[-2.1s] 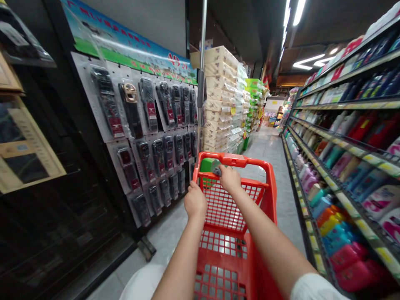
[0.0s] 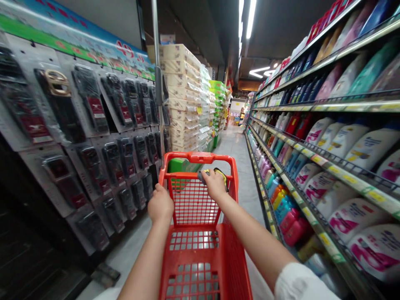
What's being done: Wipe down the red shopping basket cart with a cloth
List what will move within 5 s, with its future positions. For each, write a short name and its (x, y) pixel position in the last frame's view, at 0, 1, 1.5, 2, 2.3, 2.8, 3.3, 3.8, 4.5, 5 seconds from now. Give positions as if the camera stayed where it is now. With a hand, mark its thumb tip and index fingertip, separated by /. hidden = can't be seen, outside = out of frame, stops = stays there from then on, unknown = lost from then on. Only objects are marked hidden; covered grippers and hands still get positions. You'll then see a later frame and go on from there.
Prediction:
red shopping basket cart: (200, 229) (198, 222) (198, 216) (197, 219) (197, 224) stops
yellow and gray cloth: (211, 176) (229, 167) (202, 152) (166, 157) (165, 166) (166, 181) (175, 150) (193, 157) (231, 165) (229, 192)
right hand: (208, 179)/(202, 172) (232, 172)/(228, 163) (200, 153)/(201, 153) (168, 158)/(162, 157) (168, 170)/(160, 160) (169, 189)/(157, 187) (174, 154)/(168, 149) (195, 168)/(190, 169) (232, 171)/(229, 172) (232, 196)/(225, 192)

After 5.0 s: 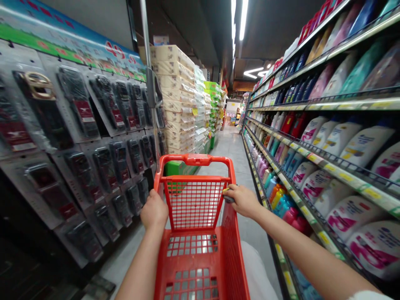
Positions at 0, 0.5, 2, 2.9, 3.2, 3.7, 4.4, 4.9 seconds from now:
yellow and gray cloth: (227, 194) (226, 154) (163, 174) (159, 195) (182, 181) (166, 179) (212, 177) (215, 180)
left hand: (157, 199)/(157, 197) (157, 198)/(157, 197) (156, 200)/(154, 195) (147, 194)/(145, 193) (148, 193)/(157, 196) (157, 197)/(150, 190) (158, 200)/(152, 186) (158, 198)/(153, 187)
right hand: (230, 198)/(223, 194) (228, 159)/(224, 150) (167, 181)/(159, 169) (166, 202)/(149, 201) (188, 183)/(178, 175) (165, 182)/(161, 176) (216, 180)/(211, 173) (211, 190)/(213, 175)

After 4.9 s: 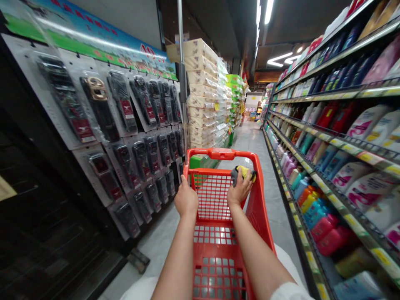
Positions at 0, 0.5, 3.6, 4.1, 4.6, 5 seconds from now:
yellow and gray cloth: (241, 174) (201, 178) (198, 199) (203, 201) (206, 174) (240, 190)
left hand: (187, 187)/(182, 176) (188, 185)/(182, 175) (178, 179)/(182, 178) (181, 178)/(183, 178) (183, 179)/(183, 177) (187, 183)/(183, 174)
right hand: (237, 184)/(239, 169) (198, 187)/(191, 183) (197, 204)/(197, 191) (197, 212)/(193, 211) (199, 186)/(195, 183) (233, 199)/(235, 185)

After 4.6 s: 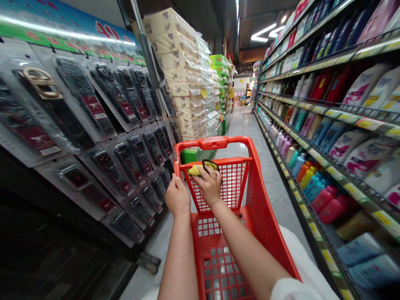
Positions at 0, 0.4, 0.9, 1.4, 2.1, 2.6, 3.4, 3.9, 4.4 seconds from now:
yellow and gray cloth: (201, 169) (240, 179) (240, 183) (238, 172) (220, 187) (208, 211) (204, 218) (204, 239) (237, 213)
right hand: (196, 183)/(191, 181) (234, 190)/(234, 175) (236, 196)/(237, 180) (229, 179)/(233, 166) (223, 196)/(218, 185) (200, 218)/(198, 218) (198, 219)/(193, 214) (201, 249)/(197, 242) (234, 214)/(231, 212)

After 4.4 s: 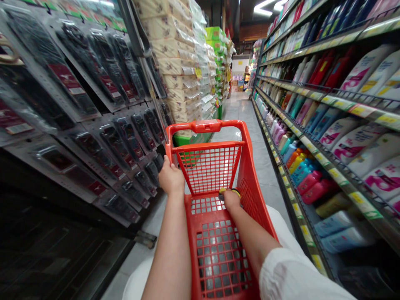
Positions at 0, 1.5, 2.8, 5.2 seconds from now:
yellow and gray cloth: (227, 195) (221, 205) (182, 198) (186, 222)
left hand: (173, 165)/(166, 156) (173, 166)/(165, 156) (169, 165)/(162, 156) (168, 167)/(170, 163)
right hand: (224, 196)/(222, 194) (213, 209)/(210, 204) (178, 190)/(175, 175) (180, 211)/(172, 199)

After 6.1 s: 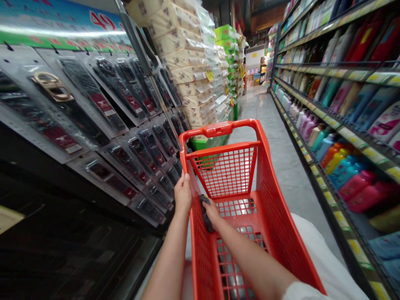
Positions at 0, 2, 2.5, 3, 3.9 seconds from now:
red shopping basket cart: (231, 204) (237, 217) (233, 218) stops
yellow and gray cloth: (206, 213) (209, 227) (217, 251) (226, 275) (218, 269)
right hand: (202, 202)/(199, 197) (204, 218)/(198, 206) unknown

